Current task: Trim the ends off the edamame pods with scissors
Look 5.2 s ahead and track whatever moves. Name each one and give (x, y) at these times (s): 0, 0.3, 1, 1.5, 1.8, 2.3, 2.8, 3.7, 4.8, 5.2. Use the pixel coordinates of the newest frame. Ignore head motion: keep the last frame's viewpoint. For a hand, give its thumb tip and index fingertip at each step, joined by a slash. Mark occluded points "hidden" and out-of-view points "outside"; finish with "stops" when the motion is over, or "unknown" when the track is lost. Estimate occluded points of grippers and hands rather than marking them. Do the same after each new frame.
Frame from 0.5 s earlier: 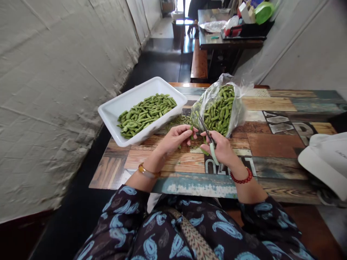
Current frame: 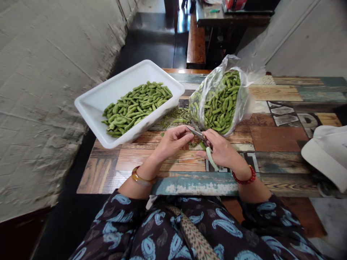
scissors with pale green handles: (204, 141) (204, 142) (204, 143) (208, 136) (202, 137) (203, 138) (203, 139) (217, 130) (225, 128) (218, 130)
small bunch of green edamame pods: (190, 131) (190, 133) (191, 134) (189, 129) (185, 127) (188, 128) (172, 125) (188, 139) hidden hidden
left hand: (196, 135)/(196, 137) (197, 137)/(198, 138) (199, 138)/(199, 140) (187, 128)/(185, 127) (186, 127)/(183, 126) (189, 129)/(185, 128) (172, 122)/(171, 121) (193, 140)/(188, 139) (197, 141)/(196, 141) (199, 143)/(201, 142)
right hand: (196, 152)/(198, 139) (196, 152)/(197, 139) (196, 153)/(199, 144) (199, 144)/(201, 138) (194, 148)/(197, 136) (194, 147)/(198, 136) (196, 147)/(199, 141) (207, 136)/(209, 131) (212, 131)/(215, 125) (207, 134)/(209, 128)

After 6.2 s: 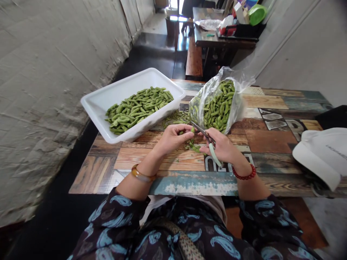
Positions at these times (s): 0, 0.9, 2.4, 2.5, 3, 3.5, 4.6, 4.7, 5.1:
scissors with pale green handles: (208, 139) (206, 142) (203, 139) (203, 139) (212, 132) (209, 134) (204, 140) (205, 139) (205, 137)
small bunch of green edamame pods: (190, 131) (184, 133) (187, 132) (188, 132) (182, 127) hidden (184, 131) (187, 131) (185, 126)
left hand: (195, 135)/(194, 136) (198, 137)/(193, 138) (198, 132)/(193, 132) (198, 133)/(193, 134) (188, 130)/(188, 130) (194, 139)/(195, 140) (195, 134)/(192, 135) (194, 132)/(191, 132) (190, 128)/(187, 124)
right hand: (199, 149)/(200, 139) (199, 149)/(204, 146) (195, 148)/(197, 138) (195, 148)/(198, 139) (201, 137)/(204, 132) (200, 138)/(201, 133) (197, 147)/(200, 144) (198, 145)/(200, 141) (198, 143)/(199, 138)

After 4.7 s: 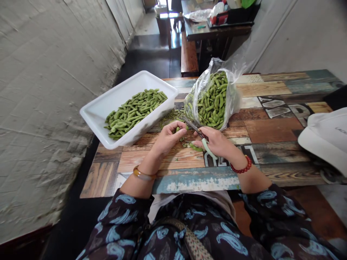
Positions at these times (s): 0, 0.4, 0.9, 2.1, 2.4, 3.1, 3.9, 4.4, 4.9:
scissors with pale green handles: (201, 135) (201, 133) (198, 134) (198, 136) (205, 132) (206, 128) (199, 135) stops
small bunch of green edamame pods: (181, 129) (178, 125) (178, 135) (182, 138) (177, 134) stops
left hand: (187, 130)/(185, 130) (182, 127)/(181, 123) (185, 127)/(185, 126) (188, 128)/(189, 130) (182, 125)/(183, 128) (198, 149)/(197, 149) (188, 130)/(187, 132) (189, 131)/(188, 133) (190, 132)/(190, 135)
right hand: (194, 142)/(196, 138) (194, 140)/(195, 135) (193, 144)/(194, 135) (193, 144)/(195, 139) (196, 137)/(199, 133) (197, 133)/(199, 128) (194, 145)/(195, 135) (194, 146)/(196, 137) (194, 146)/(197, 138)

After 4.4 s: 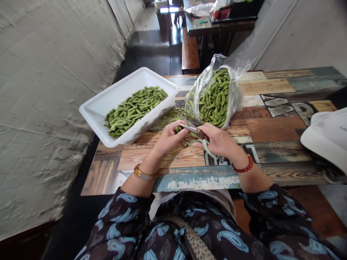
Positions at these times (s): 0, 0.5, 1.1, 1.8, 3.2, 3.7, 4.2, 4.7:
scissors with pale green handles: (200, 134) (200, 134) (204, 132) (202, 132) (211, 127) (202, 134) stops
left hand: (190, 130)/(189, 132) (191, 131)/(191, 133) (184, 124)/(183, 124) (184, 124)/(182, 124) (194, 129)/(188, 131) (192, 132)/(191, 133) stops
right hand: (195, 144)/(197, 136) (195, 145)/(197, 137) (197, 139)/(200, 135) (194, 142)/(198, 136) (201, 132)/(203, 126) (197, 146)/(198, 136) (200, 145)/(200, 137) (198, 148)/(198, 136)

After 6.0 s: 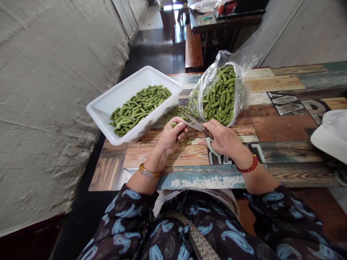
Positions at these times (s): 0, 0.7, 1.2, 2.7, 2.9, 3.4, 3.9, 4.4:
scissors with pale green handles: (204, 130) (204, 131) (211, 126) hidden (240, 110) (245, 109) (250, 107) hidden
handful of green edamame pods: hidden hidden hidden (218, 94) (214, 101) (207, 124) (206, 138) (200, 143)
left hand: (189, 123)/(183, 125) (190, 124)/(183, 127) (188, 123)/(185, 126) (228, 108)/(229, 98) (228, 110)/(225, 106) (210, 128)/(214, 126) (214, 130)/(221, 120) (220, 106)/(222, 82)
right hand: (200, 140)/(200, 129) (200, 141)/(204, 135) (202, 133)/(206, 130) unknown

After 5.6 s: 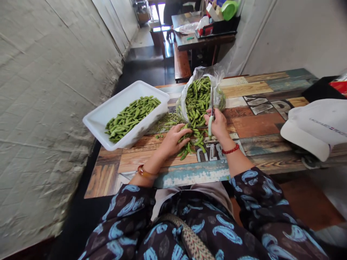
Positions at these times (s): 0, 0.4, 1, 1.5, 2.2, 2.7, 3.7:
scissors with pale green handles: (211, 115) (197, 127) (195, 127) (193, 129) (189, 136) stops
green edamame pod: hidden hidden (183, 128) (183, 133) (173, 131) (175, 133) (168, 133)
left hand: (189, 140)/(192, 133) (181, 138)/(183, 127) (180, 130)/(181, 128) (185, 134)/(185, 135) (176, 131)/(178, 138) (179, 134)/(179, 142) (174, 131)/(175, 130)
right hand: (203, 115)/(206, 113) (190, 132)/(189, 123) (187, 132)/(188, 126) (184, 133)/(187, 129) (185, 146)/(183, 134) (183, 146)/(186, 142) (185, 145)/(185, 136)

